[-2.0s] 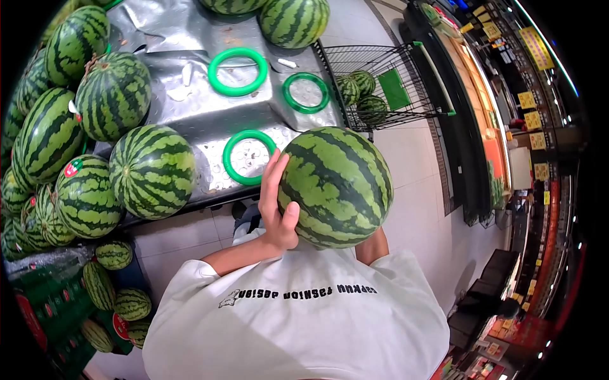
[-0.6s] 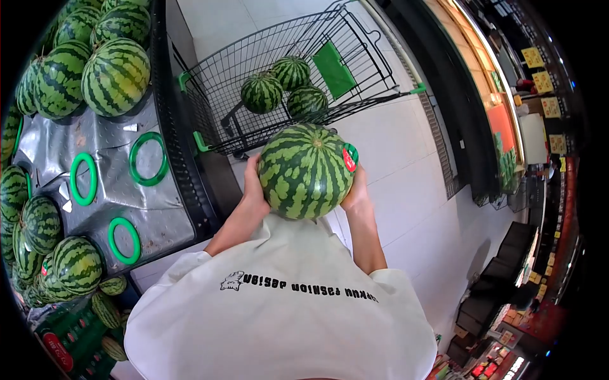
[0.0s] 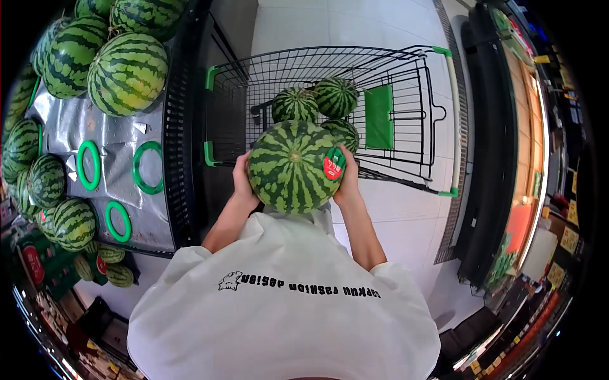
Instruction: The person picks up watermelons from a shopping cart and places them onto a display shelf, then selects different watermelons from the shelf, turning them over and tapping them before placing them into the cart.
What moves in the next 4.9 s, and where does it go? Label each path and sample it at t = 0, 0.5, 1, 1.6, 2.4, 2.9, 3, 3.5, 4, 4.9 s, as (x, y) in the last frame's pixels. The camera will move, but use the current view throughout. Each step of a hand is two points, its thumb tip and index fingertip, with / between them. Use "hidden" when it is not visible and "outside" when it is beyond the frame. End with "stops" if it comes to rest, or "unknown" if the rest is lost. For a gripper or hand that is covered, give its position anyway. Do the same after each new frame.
striped watermelon with red sticker: (296, 167) (265, 151) (253, 153) (253, 158) (256, 157) (259, 157) (260, 158) (258, 155) (265, 151) (262, 149)
left hand: (249, 151)/(272, 149) (241, 105)/(258, 116) (242, 103)/(247, 116) (242, 111)/(247, 123) (236, 117)/(234, 123) (238, 114)/(234, 120) (237, 114)/(233, 120) (239, 113)/(232, 120) (248, 115)/(238, 120) (248, 118)/(236, 121)
right hand: (342, 145)/(325, 143) (307, 113)/(296, 112) (286, 121)/(273, 124) (281, 133)/(271, 134) (279, 130)/(269, 133) (279, 132)/(269, 135) (280, 137)/(271, 138) (281, 132)/(278, 136) (281, 117)/(280, 121) (310, 136)/(316, 133)

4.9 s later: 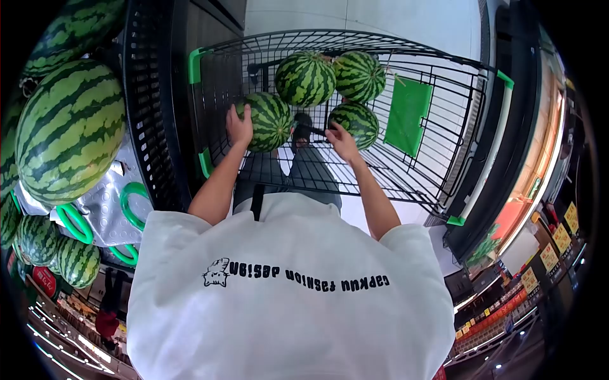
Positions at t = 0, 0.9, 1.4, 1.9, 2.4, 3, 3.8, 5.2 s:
wire shopping cart with green trim: (344, 119) (344, 119) (344, 119) (349, 121) (336, 118) (337, 143) (353, 158) (298, 211)
left hand: (249, 105)/(232, 104) (260, 121)/(236, 112) (287, 187)/(284, 184) (284, 194)/(280, 190) (278, 197)/(275, 186) (278, 210)/(271, 195) (297, 216)/(289, 205) (234, 255)/(234, 253)
right hand: (326, 131)/(332, 122) (331, 102)/(335, 98) (380, 192)/(382, 195) (376, 196)/(378, 195) (369, 195)/(367, 199) (358, 206)/(357, 204) (361, 220)/(365, 206) (270, 226)/(274, 221)

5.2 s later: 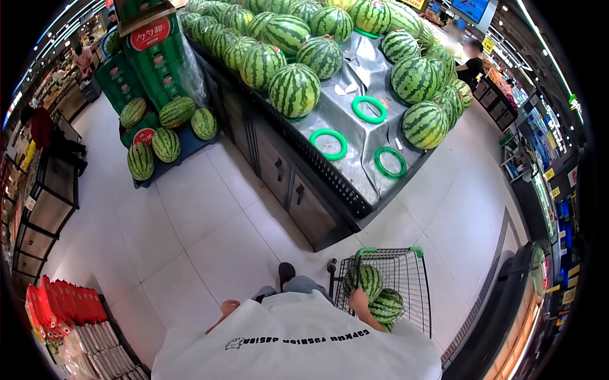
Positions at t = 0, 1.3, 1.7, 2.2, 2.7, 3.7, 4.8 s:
wire shopping cart with green trim: (388, 293) (355, 315) (340, 314) (334, 310) (282, 333) stops
left hand: (239, 301)/(237, 301) (194, 208)/(194, 210) (215, 192)/(215, 193) (266, 110)/(268, 110) (280, 54)/(288, 41) (302, 44)/(305, 59) (304, 44)/(314, 53)
right hand: (352, 293)/(356, 293) (338, 290)/(344, 289) (330, 275)/(337, 276) (333, 268)/(335, 270) (378, 128)/(384, 130) (346, 59)/(344, 70) (343, 57)/(335, 59)

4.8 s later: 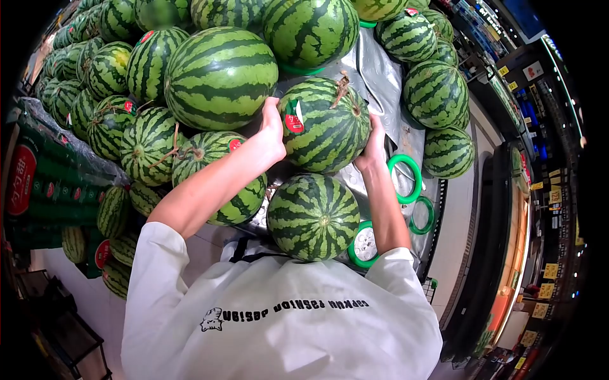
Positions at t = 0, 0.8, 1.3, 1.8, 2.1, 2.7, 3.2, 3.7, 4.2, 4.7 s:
watermelon with dried stem and yellow patch: (324, 125) (358, 242) (337, 327) (360, 371) (360, 374) (387, 353) (382, 343) (376, 330) (377, 327) (373, 325)
left hand: (279, 95)/(304, 107) (250, 266)/(301, 162) (294, 357)/(327, 315) outside/(374, 366) outside/(388, 371) (412, 338)/(406, 339) (399, 327)/(392, 335) (390, 315)/(382, 322) (391, 314)/(383, 319) (386, 312)/(379, 317)
right hand: (370, 111)/(348, 108) (448, 276)/(450, 206) (394, 347)/(401, 310) outside/(402, 369) outside/(388, 368) (394, 376)/(399, 365) (391, 361)/(391, 353) (387, 346)/(382, 338) (387, 341)/(381, 333) (383, 340)/(377, 332)

